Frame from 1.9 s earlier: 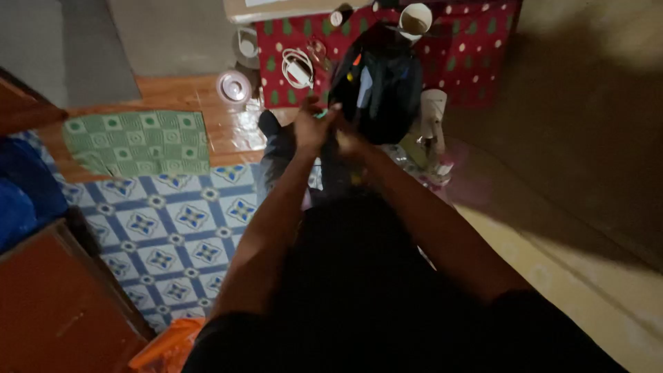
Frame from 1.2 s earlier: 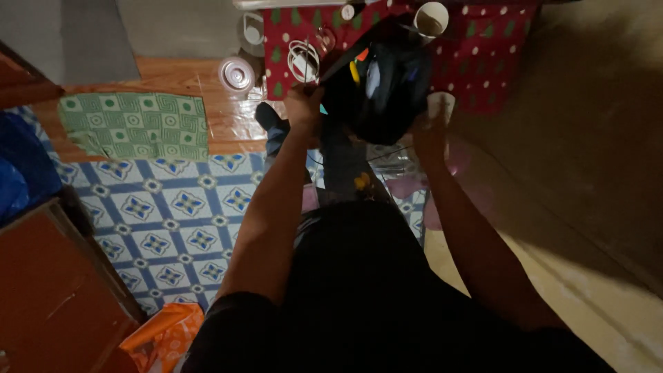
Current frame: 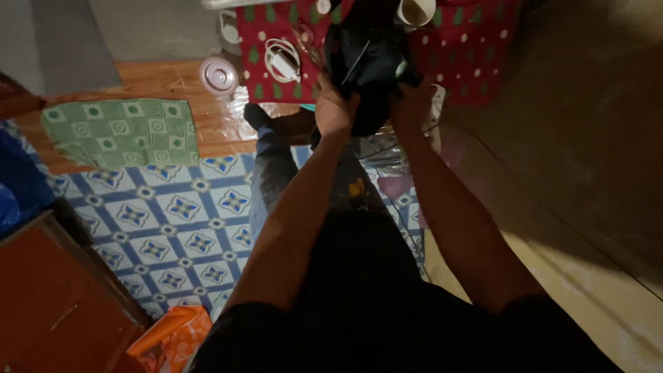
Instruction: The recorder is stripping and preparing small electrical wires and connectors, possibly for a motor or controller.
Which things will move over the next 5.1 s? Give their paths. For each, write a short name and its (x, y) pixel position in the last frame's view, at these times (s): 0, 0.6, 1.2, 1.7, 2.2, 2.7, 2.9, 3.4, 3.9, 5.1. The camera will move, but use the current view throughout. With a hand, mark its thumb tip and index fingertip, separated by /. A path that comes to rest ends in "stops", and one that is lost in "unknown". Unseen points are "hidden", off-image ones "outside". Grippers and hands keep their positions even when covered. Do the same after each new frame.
black tool bag: (370, 73) (363, 81) (248, 362) stops
orange cable stripping guide: hidden (405, 91) (301, 188) (253, 238) (249, 283) (237, 297) (234, 301) (311, 245) (323, 282) (258, 308)
thin black cable: hidden hidden (175, 251) (202, 284) (190, 281) (183, 302) (164, 314) (205, 295) (188, 221) (222, 330)
left hand: (353, 93)/(320, 72) (347, 105)/(310, 74) (159, 254)/(167, 238) (205, 294)/(215, 281) (213, 276)/(227, 274) (213, 289)/(221, 288) (205, 302)/(220, 301) (137, 327)/(153, 303) (140, 195)/(170, 188) (220, 337)/(230, 329)
right hand: (400, 92)/(403, 74) (410, 86)/(414, 83) (304, 207)/(299, 197) (273, 257)/(266, 244) (266, 298)/(250, 285) (264, 325)/(234, 297) (271, 312)/(233, 292) (320, 240)/(300, 233) (324, 294)/(317, 275) (267, 318)/(229, 284)

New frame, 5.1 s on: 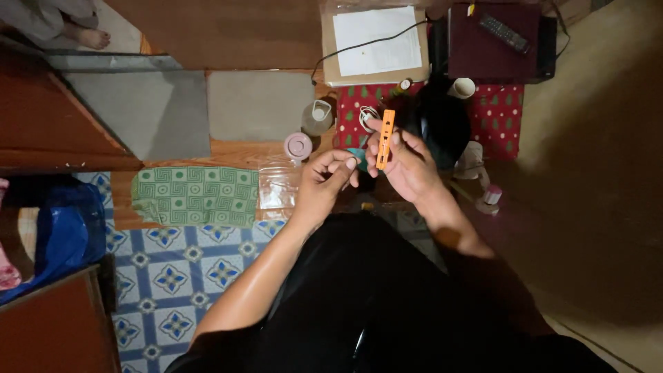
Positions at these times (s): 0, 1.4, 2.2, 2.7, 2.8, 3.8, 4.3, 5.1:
black tool bag: (433, 126) (433, 126) (430, 117) (419, 118) (419, 118) (422, 128) (419, 129) (401, 114)
orange cable stripping guide: (385, 139) hidden (334, 141) (342, 137) (344, 137) (349, 131) stops
thin black cable: (354, 160) (326, 180) (355, 150) (362, 147) (365, 146) (368, 137) stops
left hand: (353, 163)/(358, 163) (307, 160)/(312, 160) (339, 143)/(341, 145) (351, 140)/(352, 144) (353, 140)/(354, 144) (361, 136)/(362, 137) stops
right hand: (396, 134)/(369, 123) (416, 171)/(415, 166) (414, 142)/(424, 119) (404, 144)/(402, 129) (419, 137)/(414, 128) (420, 133)/(426, 129) (428, 148)/(427, 144) (478, 88)/(453, 90)

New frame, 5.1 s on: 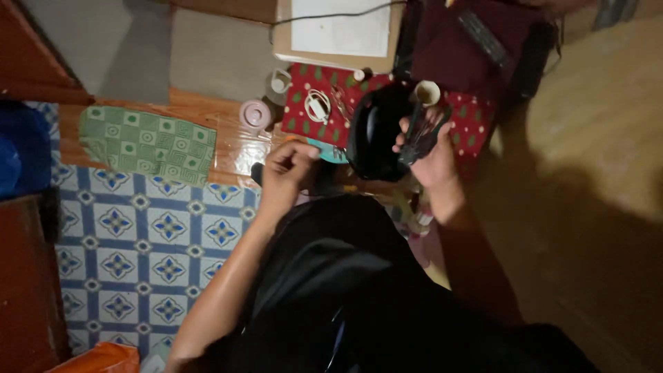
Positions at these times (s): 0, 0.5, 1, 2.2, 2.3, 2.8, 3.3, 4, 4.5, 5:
orange cable stripping guide: (295, 141) (285, 152) (307, 157) (304, 157) (304, 157) (302, 166) (307, 169) stops
thin black cable: (321, 157) (316, 164) (343, 162) (338, 161) (338, 161) (333, 174) (337, 179) (337, 178) (337, 182) (334, 184)
dark green-handled wire stripper: (423, 133) (406, 112) (380, 128) (370, 124) (370, 124) (360, 144) (362, 149) (362, 149) (354, 152) (353, 155)
left hand: (311, 154)/(314, 155) (309, 166)/(310, 171) (332, 176)/(334, 175) (332, 175)/(328, 181) (331, 175)/(326, 181) (330, 181)/(326, 184) (333, 186)/(329, 188) (332, 188)/(331, 188) stops
right hand: (446, 127)/(421, 119) (426, 101)/(392, 98) (408, 110)/(366, 114) (397, 112)/(363, 111) (398, 113)/(364, 110) (382, 151)/(364, 116) (385, 156)/(363, 123) (393, 154)/(364, 116) (379, 163)/(355, 123) (376, 168)/(352, 125)

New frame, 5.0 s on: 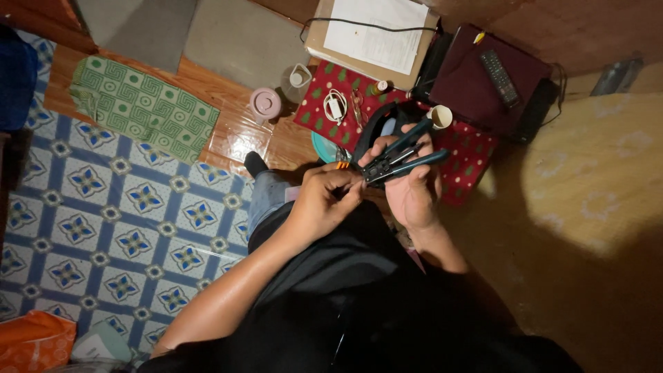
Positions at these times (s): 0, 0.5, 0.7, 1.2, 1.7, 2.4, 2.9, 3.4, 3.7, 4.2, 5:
orange cable stripping guide: (342, 165) (342, 166) (344, 164) (339, 147) (335, 134) (326, 125) (335, 166) (365, 111) (366, 113) (364, 119) (399, 163)
thin black cable: (366, 180) (365, 180) (366, 180) (380, 130) (363, 142) (343, 131) (351, 144) (316, 128) (323, 106) (321, 109) (304, 107)
dark green-handled wire stripper: (400, 155) (399, 156) (401, 155) (397, 114) (443, 145) (421, 151) hidden hidden hidden hidden hidden
left hand: (361, 188)/(359, 186) (363, 187)/(360, 186) (365, 184)/(362, 184) (378, 137)/(375, 137) (357, 147)/(357, 156) (340, 137)/(343, 148) (344, 151)/(346, 159) (309, 130)/(318, 140) (321, 114)/(329, 112) (343, 111)/(344, 106) (305, 118)/(321, 109)
right hand: (424, 173)/(403, 127) (423, 173)/(403, 129) (426, 165)/(405, 128) (419, 95)/(397, 99) (461, 123)/(450, 129) (414, 154)/(419, 146) (348, 130)/(334, 125) (387, 108)/(383, 111) (386, 118)/(383, 122) (383, 124)/(373, 115) (424, 157)/(402, 152)

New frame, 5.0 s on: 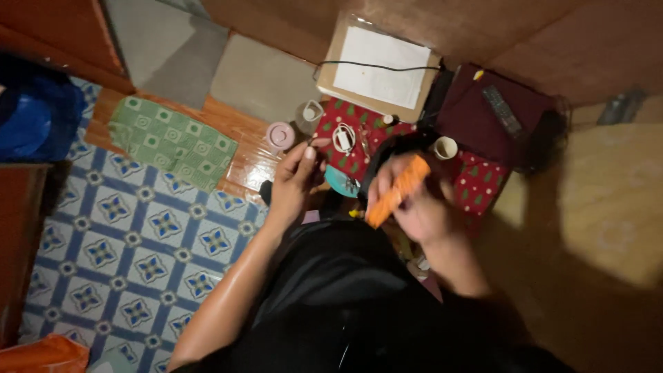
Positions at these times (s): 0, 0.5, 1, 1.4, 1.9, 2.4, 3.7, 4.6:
orange cable stripping guide: (398, 192) (409, 146) (399, 131) (396, 132) (396, 132) (392, 138) (388, 141) (384, 147)
thin black cable: (313, 143) (342, 160) (360, 172) (367, 175) stops
left hand: (313, 152)/(328, 145) (335, 165)/(344, 158) (353, 178)/(364, 178) (359, 181)/(370, 184) stops
right hand: (420, 186)/(400, 182) (437, 142)/(409, 132) (407, 128)/(395, 100) (409, 127)/(391, 111) (411, 128)/(390, 120) (406, 133)/(388, 125) (402, 136)/(384, 130) (398, 143)/(381, 136)

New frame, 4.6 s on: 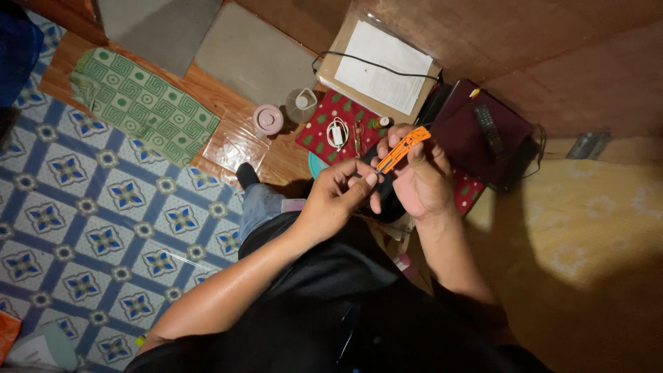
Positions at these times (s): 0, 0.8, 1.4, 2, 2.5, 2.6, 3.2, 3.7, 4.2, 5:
orange cable stripping guide: (403, 149) (393, 154) (386, 148) (380, 155) (382, 154) (384, 153) (451, 134) (438, 142) (422, 152) hidden
thin black cable: (377, 174) (366, 174) (358, 167) (359, 170) (361, 171) (363, 170) (371, 164) (374, 165) (375, 166) (314, 183)
left hand: (373, 177)/(379, 184) (371, 173)/(375, 175) (362, 167)/(366, 170) (364, 169)/(366, 173) (366, 169)/(368, 173) (367, 169)/(369, 173) (364, 171)/(367, 175) (366, 172)/(369, 175) (367, 173)/(369, 176) (311, 145)/(319, 142)
right hand: (419, 149)/(401, 138) (408, 154)/(392, 146) (425, 133)/(384, 132) (393, 152)/(383, 148) (388, 154)/(381, 146) (391, 152)/(383, 145) (456, 133)/(449, 127) (414, 136)/(417, 139) (394, 148)/(395, 146) (405, 201)/(404, 195)

